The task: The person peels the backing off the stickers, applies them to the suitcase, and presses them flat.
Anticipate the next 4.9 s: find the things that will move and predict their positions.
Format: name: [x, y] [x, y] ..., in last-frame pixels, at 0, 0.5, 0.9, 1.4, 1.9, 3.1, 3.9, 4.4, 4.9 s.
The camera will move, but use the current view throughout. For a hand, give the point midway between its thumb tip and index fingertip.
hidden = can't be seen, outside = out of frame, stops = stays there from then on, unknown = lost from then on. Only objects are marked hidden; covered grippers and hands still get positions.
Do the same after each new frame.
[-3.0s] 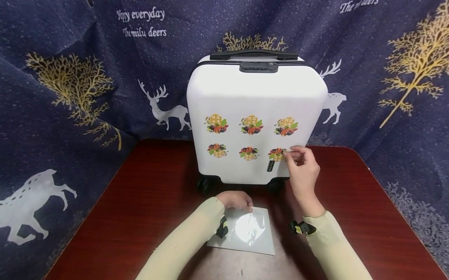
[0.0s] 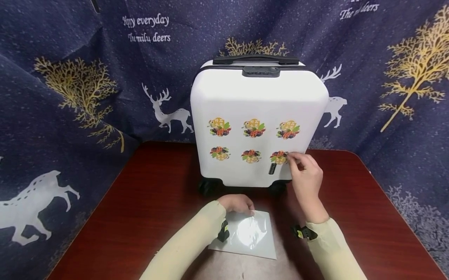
glossy white sticker backing sheet: [243, 233] [243, 233] [243, 233] [243, 233] [243, 233] [245, 236] [243, 224] [245, 220] [245, 218]
left hand: [252, 217] [252, 217] [252, 217] [253, 217] [253, 216] [250, 217] [213, 217] stops
right hand: [290, 155] [292, 161] [293, 173] [283, 195] [272, 218] [274, 226] [273, 221] [273, 213] [271, 212]

